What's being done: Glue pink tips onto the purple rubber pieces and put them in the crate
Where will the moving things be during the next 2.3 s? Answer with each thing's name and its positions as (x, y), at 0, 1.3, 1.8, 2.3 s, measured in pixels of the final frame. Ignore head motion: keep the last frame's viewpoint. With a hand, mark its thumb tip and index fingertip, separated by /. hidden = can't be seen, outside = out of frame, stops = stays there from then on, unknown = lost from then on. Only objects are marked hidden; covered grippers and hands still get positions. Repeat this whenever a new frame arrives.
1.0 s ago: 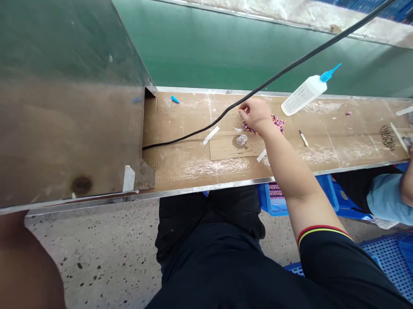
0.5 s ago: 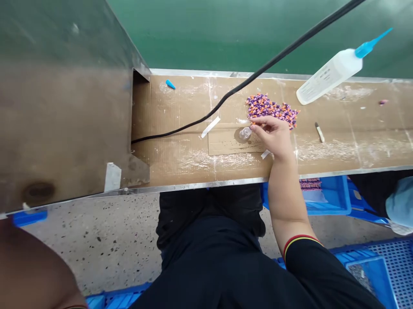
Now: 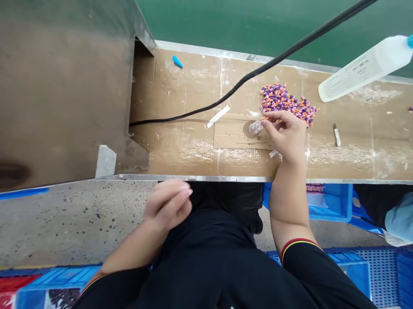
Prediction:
purple and orange rubber piece: (264, 119) (227, 150) (221, 149) (221, 148)
right hand: (262, 121)/(261, 117) (228, 153)/(226, 153) (224, 152)/(220, 151) (223, 151)/(219, 150)

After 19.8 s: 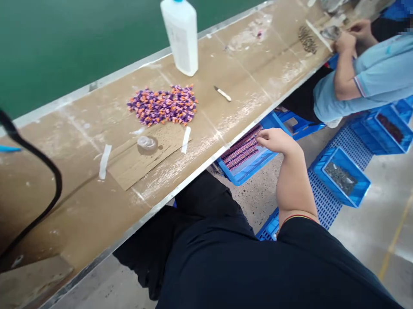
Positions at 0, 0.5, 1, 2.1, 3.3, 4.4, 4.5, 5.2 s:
purple and orange rubber piece: hidden hidden hidden (123, 111) (141, 145) (121, 195) (121, 190) (117, 193)
small pink tip: hidden hidden hidden (103, 193) (107, 190) (112, 193) (107, 193) (112, 195)
right hand: (260, 140)/(256, 143) (226, 111)/(220, 114) (138, 110)/(135, 113) (127, 117)/(125, 115) (146, 144)/(145, 149) (127, 194)/(125, 194) (126, 193)/(122, 194) (123, 194)/(112, 196)

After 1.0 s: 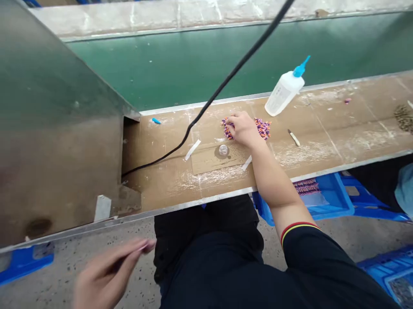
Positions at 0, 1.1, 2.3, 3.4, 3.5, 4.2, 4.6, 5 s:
purple and orange rubber piece: hidden (227, 123) (223, 148) (204, 175) (205, 172) (201, 173) stops
right hand: (230, 124)/(225, 125) (227, 127)/(226, 126) (227, 149)/(224, 151) (207, 177)/(206, 176) (207, 176)/(205, 175) (203, 175)/(199, 173) stops

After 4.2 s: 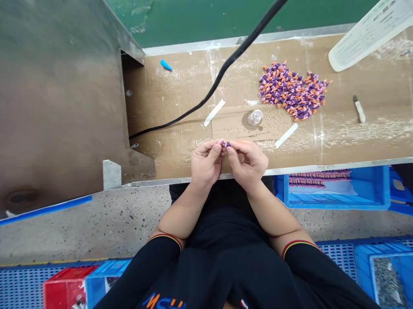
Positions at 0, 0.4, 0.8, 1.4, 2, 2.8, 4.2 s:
purple and orange rubber piece: (227, 144) (226, 144) (227, 145) (230, 145) (240, 158) stops
small pink tip: (221, 142) (223, 141) (224, 143) (228, 143) (238, 160) (239, 165) (240, 167)
left hand: (220, 145)/(219, 142) (221, 146)/(220, 143) (224, 147)/(224, 145) (226, 153)/(230, 145) (240, 159)/(236, 158) (238, 160)/(236, 163) (240, 164)/(237, 165)
right hand: (229, 147)/(226, 144) (227, 146)/(224, 144) (228, 147)/(227, 146) (232, 147)/(230, 146) (244, 155)/(238, 160) (241, 159)/(234, 160) (238, 160)/(229, 154)

